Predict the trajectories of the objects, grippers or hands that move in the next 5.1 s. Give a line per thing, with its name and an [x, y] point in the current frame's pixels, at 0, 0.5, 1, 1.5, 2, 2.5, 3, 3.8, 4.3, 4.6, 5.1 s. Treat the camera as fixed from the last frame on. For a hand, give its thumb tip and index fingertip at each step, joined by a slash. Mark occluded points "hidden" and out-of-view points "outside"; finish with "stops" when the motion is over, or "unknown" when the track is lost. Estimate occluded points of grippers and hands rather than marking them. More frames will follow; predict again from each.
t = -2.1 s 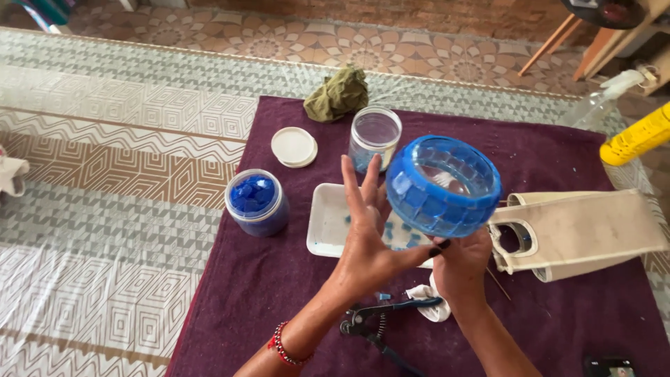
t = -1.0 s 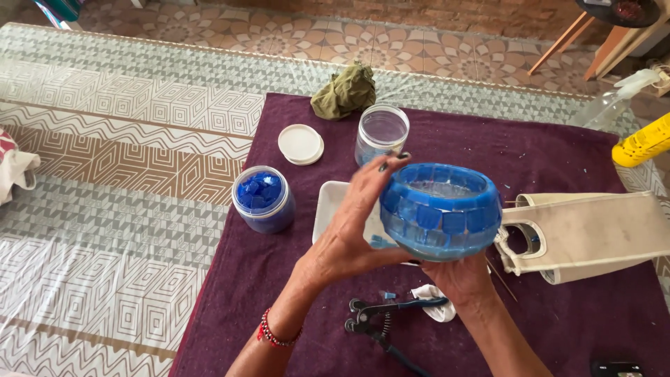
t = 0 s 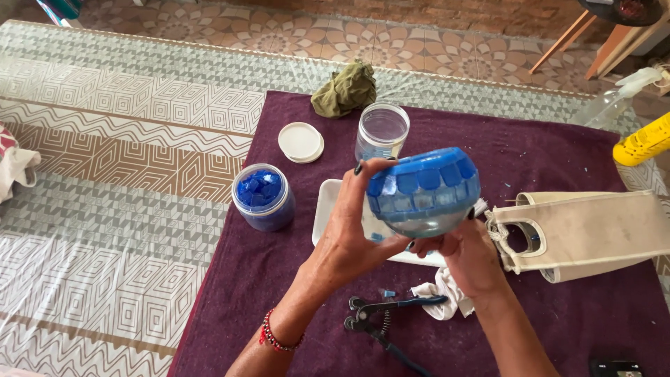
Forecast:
blue mosaic glass bowl: [423, 193] [415, 184] [387, 173] [343, 177] [351, 193] [358, 206] [355, 201] [355, 198] [362, 202] stops
left hand: [412, 234]/[394, 168] [408, 224]/[356, 151] [390, 213]/[306, 145] [354, 208]/[268, 164] [355, 216]/[286, 177] [358, 216]/[311, 176] [355, 207]/[303, 173] [350, 199]/[302, 180] [358, 201]/[305, 182] [355, 201]/[301, 181] [351, 210]/[295, 193]
right hand: [459, 209]/[417, 218] [433, 222]/[427, 203] [425, 225]/[422, 202] [370, 227]/[358, 223] [369, 222]/[369, 225] [403, 220]/[395, 216] [400, 228]/[391, 220] [417, 216]/[400, 206] [401, 223]/[397, 210] [406, 228]/[392, 212] [400, 228]/[384, 212]

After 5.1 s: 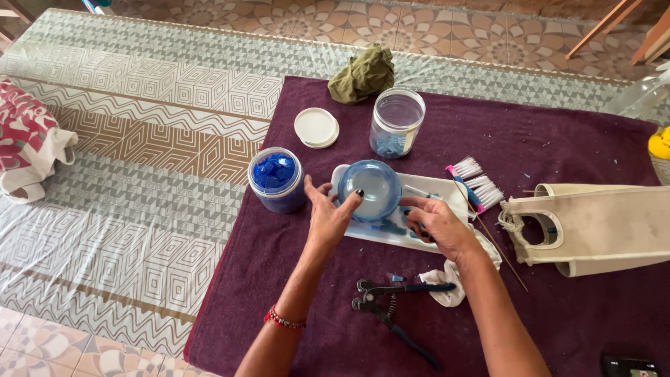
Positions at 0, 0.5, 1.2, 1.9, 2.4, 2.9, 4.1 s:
handful of small light blue mosaic tiles: [397, 227] [397, 227] [397, 227] [397, 227] [397, 227] [397, 227] [445, 219]
left hand: [362, 195]/[308, 178] [358, 219]/[329, 183] [385, 240]/[388, 240] [382, 245]/[386, 248] [387, 243]/[388, 250] [386, 240]/[396, 227] [425, 222]/[432, 200]
right hand: [410, 215]/[395, 198] [401, 227]/[397, 220] [405, 234]/[405, 233] [433, 191]/[419, 190] [398, 281]/[407, 281] [396, 278]/[406, 275] [445, 191]/[423, 202]

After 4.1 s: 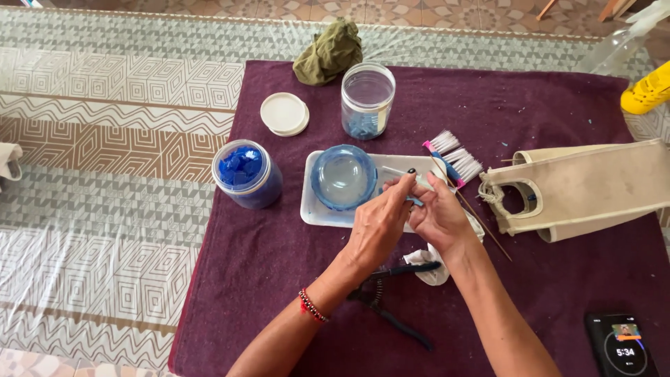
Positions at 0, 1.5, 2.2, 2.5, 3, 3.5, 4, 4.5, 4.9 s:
handful of small light blue mosaic tiles: [417, 201] [460, 178] [454, 175] [447, 181] [475, 172] [467, 175] [459, 178] [475, 176] [466, 182]
left hand: [405, 201]/[411, 178] [415, 220]/[424, 216] [411, 202]/[417, 193] [420, 194]/[428, 191] [404, 206]/[420, 196] [408, 200]/[414, 198] [407, 183]/[421, 178] [404, 199]/[409, 204] [408, 199]/[412, 200]
right hand: [424, 166]/[402, 180] [486, 152]/[441, 153] [488, 155]/[423, 150] [475, 156]/[406, 157] [515, 151]/[457, 143] [496, 152]/[438, 150] [482, 153]/[432, 155] [484, 154]/[445, 153] [476, 157]/[438, 158]

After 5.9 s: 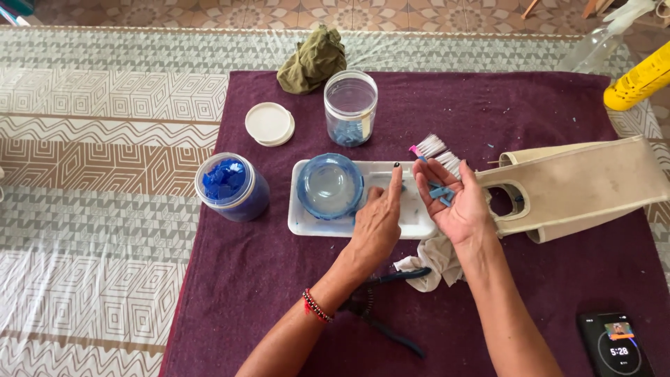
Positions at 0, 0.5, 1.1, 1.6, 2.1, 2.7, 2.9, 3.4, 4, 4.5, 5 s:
clear plastic jar with light blue tiles: [350, 109] [350, 109] [350, 109] [350, 109] [350, 109] [350, 109] [350, 109] [350, 109] [350, 109] [348, 109] [373, 109]
handful of small light blue mosaic tiles: [441, 194] [444, 194] [437, 195] [429, 200] [422, 205] [430, 199] [431, 199] [424, 203] [426, 207] [428, 200] [437, 199]
left hand: [384, 220]/[395, 168] [392, 213]/[405, 167] [395, 216]/[406, 204] [403, 204]/[405, 205] [385, 190]/[403, 177] [391, 224]/[400, 212] [393, 221]/[400, 215] [415, 215]/[422, 210] [415, 212]/[420, 205] [370, 159]/[376, 127] [375, 140]/[379, 136]
right hand: [463, 160]/[429, 161] [462, 160]/[431, 161] [454, 163]/[426, 163] [441, 167]/[417, 170] [439, 169]/[409, 174] [451, 165]/[417, 168] [451, 166]/[417, 170] [442, 170]/[408, 173] [429, 174]/[403, 174] [435, 173]/[416, 174] [440, 170]/[431, 177]

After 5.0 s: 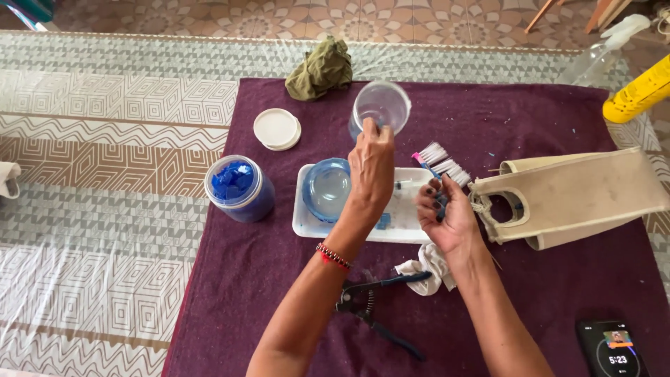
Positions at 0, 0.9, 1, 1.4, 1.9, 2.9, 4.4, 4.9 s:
clear plastic jar with light blue tiles: [379, 115] [435, 211] [431, 208] [431, 210] [432, 209] [430, 211] [387, 146] [398, 152]
handful of small light blue mosaic tiles: [440, 204] hidden hidden hidden [482, 194] hidden [371, 160] [383, 164]
left hand: [380, 144]/[384, 141] [415, 231]/[417, 244] [419, 231]/[420, 245] [417, 227]/[419, 244] [417, 225]/[418, 243] [417, 227]/[416, 244] [359, 187]/[370, 171] [366, 184]/[385, 178]
right hand: [443, 176]/[433, 183] [520, 173]/[489, 209] [511, 172]/[482, 208] [513, 172]/[486, 211] [514, 170]/[483, 171] [477, 190]/[500, 156] [386, 206]/[379, 199] [384, 214]/[380, 208]

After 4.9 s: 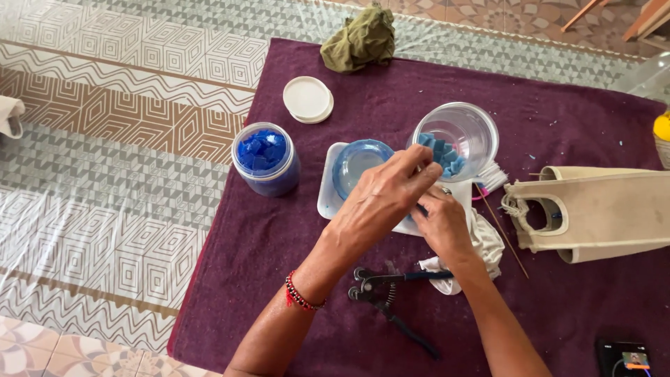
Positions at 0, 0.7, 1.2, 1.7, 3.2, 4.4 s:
clear plastic jar with light blue tiles: [452, 143] [440, 129] [436, 126] [452, 154] [469, 206] [455, 135]
handful of small light blue mosaic tiles: [442, 155] [434, 145] [432, 144] [439, 162] hidden [443, 149]
left hand: [418, 175]/[442, 171] [404, 166]/[428, 162] [402, 161]/[425, 158] [409, 178]/[434, 179] [437, 229]/[447, 231] [413, 183]/[429, 171]
right hand: [410, 205]/[407, 199] [452, 193]/[444, 182] [468, 179]/[451, 175] [402, 237]/[404, 215] [556, 201]/[541, 207] [422, 232]/[393, 221]

